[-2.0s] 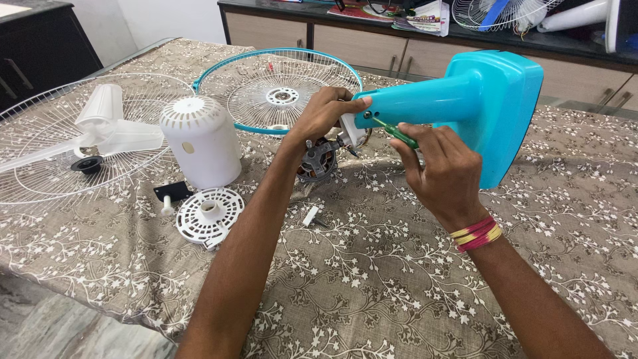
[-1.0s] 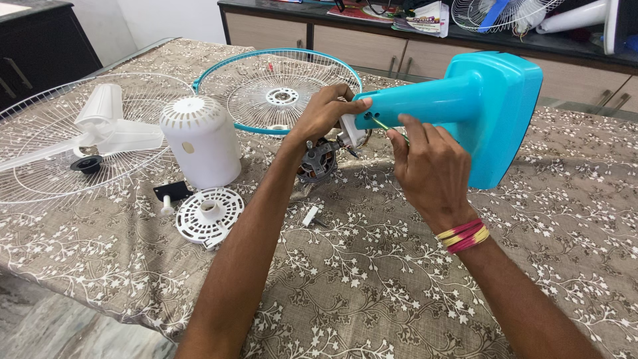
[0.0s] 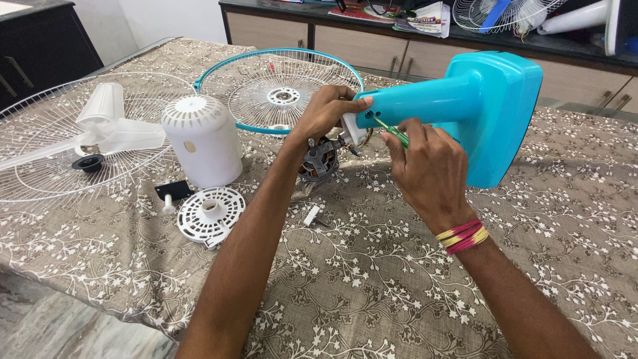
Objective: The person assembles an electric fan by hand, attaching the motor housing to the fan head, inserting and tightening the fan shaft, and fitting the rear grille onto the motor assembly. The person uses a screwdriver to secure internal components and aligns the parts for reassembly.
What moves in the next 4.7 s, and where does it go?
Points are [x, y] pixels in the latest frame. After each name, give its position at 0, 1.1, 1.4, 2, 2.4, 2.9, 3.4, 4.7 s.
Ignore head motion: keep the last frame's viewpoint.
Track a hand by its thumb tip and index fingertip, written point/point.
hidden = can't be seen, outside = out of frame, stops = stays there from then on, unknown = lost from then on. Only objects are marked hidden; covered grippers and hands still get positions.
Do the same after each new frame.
green screwdriver: [396, 134] [395, 132] [393, 130] [386, 131] [384, 128] [378, 131] [393, 134] [377, 142]
left hand: [366, 100]/[358, 105] [367, 99]/[358, 102] [367, 99]/[357, 101] [369, 100]/[358, 100] [370, 104]/[359, 106] [369, 108]/[359, 109] [370, 114]/[356, 110] [368, 128]/[356, 118]

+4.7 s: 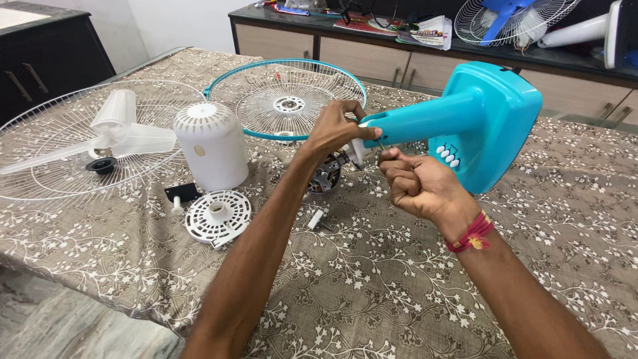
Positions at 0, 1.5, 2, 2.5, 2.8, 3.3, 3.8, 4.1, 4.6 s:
teal fan stand: [473, 118] [484, 141] [486, 156] [496, 162] [499, 162] [490, 162] [508, 161] [505, 159] [505, 155]
metal fan motor: [327, 174] [329, 196] [330, 202] [335, 194] [340, 194] [342, 194] [363, 194] stops
green screwdriver: [383, 151] [482, 175] [490, 187] [491, 200] [497, 203] [500, 202] [517, 201] [520, 197] hidden
left hand: [374, 138]/[363, 128] [381, 192]/[388, 156] [380, 196]/[387, 171] [361, 155]/[350, 163] [345, 156]/[338, 170] [345, 161]/[350, 164] [363, 154]/[365, 167] [360, 160]/[360, 164] [360, 159]/[362, 161]
right hand: [393, 153]/[399, 155] [487, 134]/[462, 153] [495, 172]/[457, 156] [491, 196]/[465, 166] [497, 203]/[471, 171] [495, 174]/[486, 182] [517, 167]/[503, 176] [515, 161]/[500, 183] [475, 205]/[496, 189]

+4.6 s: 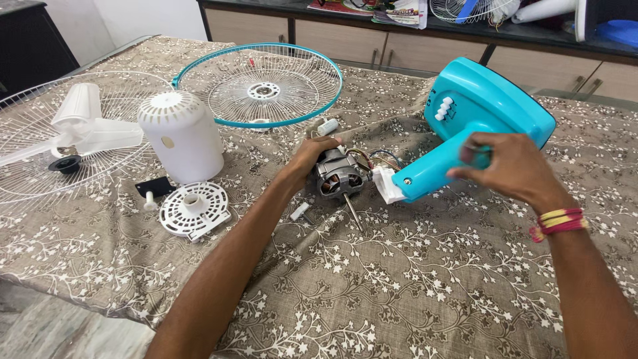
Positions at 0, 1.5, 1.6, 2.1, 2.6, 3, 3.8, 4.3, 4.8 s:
metal fan motor: [339, 176] [339, 170] [338, 169] [340, 170] [339, 169] [337, 169] [336, 168] [333, 162] [333, 163]
left hand: [336, 142]/[339, 144] [325, 133]/[329, 141] [327, 131]/[330, 142] [325, 134]/[329, 143] [328, 131]/[331, 139] [322, 130]/[328, 138] [312, 122]/[329, 138] [272, 113]/[277, 114] [245, 87]/[245, 84]
right hand: [451, 180]/[470, 163] [395, 205]/[408, 173] [387, 220]/[397, 188] [385, 204]/[397, 194] [384, 192]/[392, 153] [378, 194]/[375, 144] [371, 193]/[369, 145] [370, 187]/[370, 144] [371, 186]/[371, 144]

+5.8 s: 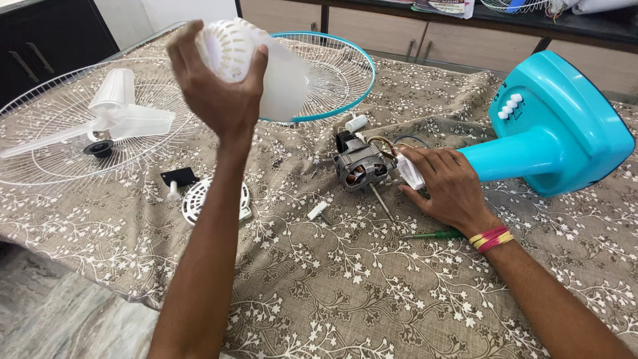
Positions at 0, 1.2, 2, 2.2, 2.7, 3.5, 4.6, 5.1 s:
teal fan stand: [543, 140] [532, 98] [535, 98] [536, 98] [542, 100] [541, 101] [525, 96] [527, 98]
metal fan motor: [361, 165] [411, 171] [432, 181] [429, 180] [429, 180] [431, 178] [444, 194] [447, 197]
white plastic motor cover: [254, 70] [229, 87] [253, 109] [235, 110] [258, 126] [245, 136] stops
left hand: [259, 51]/[200, 25] [196, 89]/[179, 104] [216, 92]/[215, 91] [194, 95]/[198, 98] [221, 91]/[213, 86] [414, 185]/[404, 145] [392, 192]/[406, 159] [317, 150]/[328, 144]
right hand: [401, 190]/[404, 147] [453, 174]/[442, 146] [469, 185]/[455, 156] [473, 184]/[454, 155] [474, 178]/[455, 156] [462, 166]/[455, 156] [466, 173]/[462, 163] [462, 161]/[455, 155]

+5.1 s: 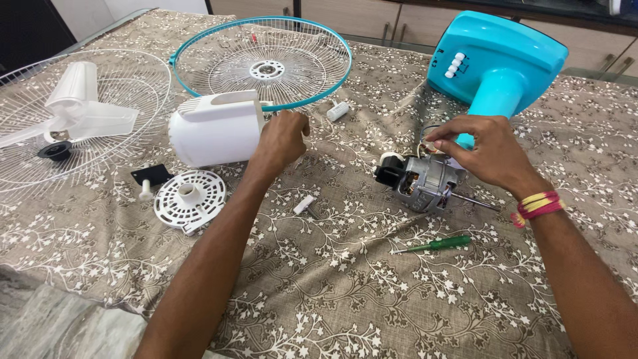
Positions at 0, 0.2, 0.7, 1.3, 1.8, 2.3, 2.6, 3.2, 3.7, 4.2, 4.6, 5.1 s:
metal fan motor: [424, 182] [424, 182] [420, 181] [424, 182] [420, 179] [417, 179] [415, 178] stops
black plate with white knob: [151, 177] [151, 177] [151, 177] [151, 177] [153, 184] [330, 155] [372, 167] [376, 191] [377, 188] [379, 188] [379, 183] [380, 181]
left hand: [294, 142]/[305, 135] [292, 151]/[301, 149] [297, 130]/[303, 125] [147, 164]/[126, 161] [162, 203]/[163, 178] [322, 160]/[331, 140] [359, 175]/[367, 168] [370, 190]/[367, 190] [372, 190]/[368, 186] [376, 186]/[373, 183] [372, 177]/[370, 174] [370, 174]/[369, 171]
right hand: [437, 146]/[430, 139] [434, 147]/[427, 142] [430, 148]/[422, 142] [428, 145]/[420, 138] [424, 144]/[418, 137] [420, 147]/[413, 140] [399, 210]/[394, 150] [401, 225]/[388, 146] [407, 218]/[396, 143] [399, 213]/[397, 140] [398, 215]/[390, 150] [397, 202]/[398, 167]

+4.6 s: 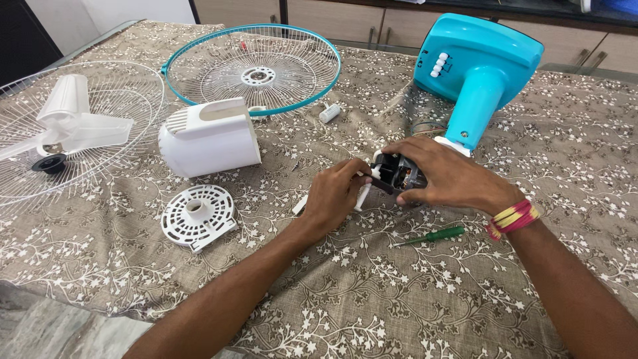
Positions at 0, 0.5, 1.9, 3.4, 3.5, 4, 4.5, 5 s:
metal fan motor: [407, 176] [407, 177] [397, 179] [437, 169] [437, 170] [437, 169] [435, 167] [428, 162]
black plate with white knob: [376, 182] [377, 180] [377, 186] [399, 195] [400, 195] [403, 188] [400, 180] [397, 178]
left hand: [368, 177]/[366, 174] [366, 174]/[365, 171] [369, 178]/[371, 176] [388, 162]/[396, 142] [392, 160]/[396, 139] [392, 159]/[398, 149] [387, 197]/[395, 151] [387, 188]/[391, 146]
right hand: [396, 212]/[385, 150] [395, 200]/[394, 166] [387, 210]/[396, 191] [406, 204]/[399, 195] [407, 206]/[399, 197] [406, 200]/[398, 194] [404, 190]/[399, 191] [396, 185]/[401, 191]

